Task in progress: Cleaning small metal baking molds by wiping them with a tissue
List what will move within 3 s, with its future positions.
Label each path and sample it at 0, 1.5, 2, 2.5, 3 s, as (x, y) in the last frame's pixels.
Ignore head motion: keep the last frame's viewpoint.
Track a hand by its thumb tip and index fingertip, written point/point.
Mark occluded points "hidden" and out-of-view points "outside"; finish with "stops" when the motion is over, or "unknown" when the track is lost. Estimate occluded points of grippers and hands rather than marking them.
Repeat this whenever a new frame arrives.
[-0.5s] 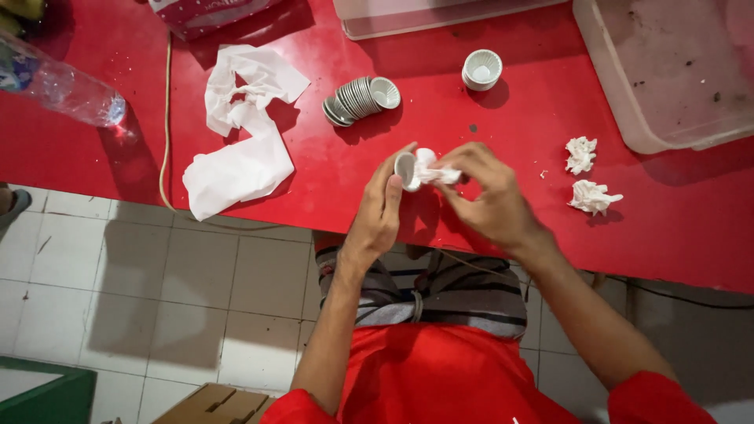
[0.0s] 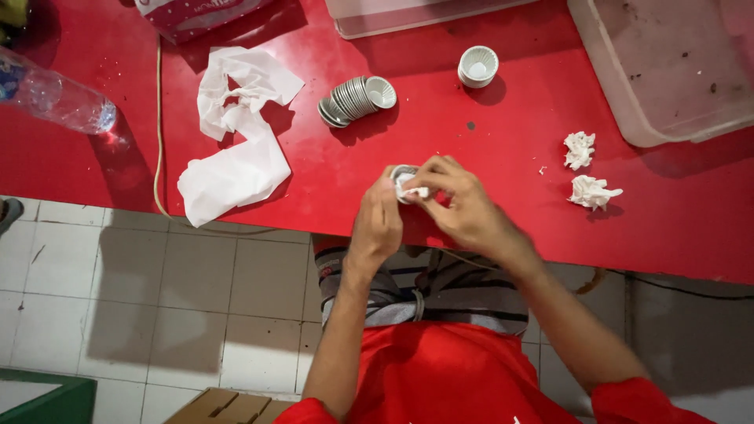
crumpled white tissue wad: (412, 188) (416, 204) (416, 193) (432, 192) (416, 229)
left hand: (390, 178)/(414, 183) (374, 176)/(412, 164) (373, 184)/(388, 171) (396, 183)/(393, 173) (378, 177)/(400, 178)
right hand: (410, 196)/(406, 191) (406, 215)/(406, 209) (415, 207)/(410, 199) (444, 208)/(433, 202) (418, 242)/(409, 234)

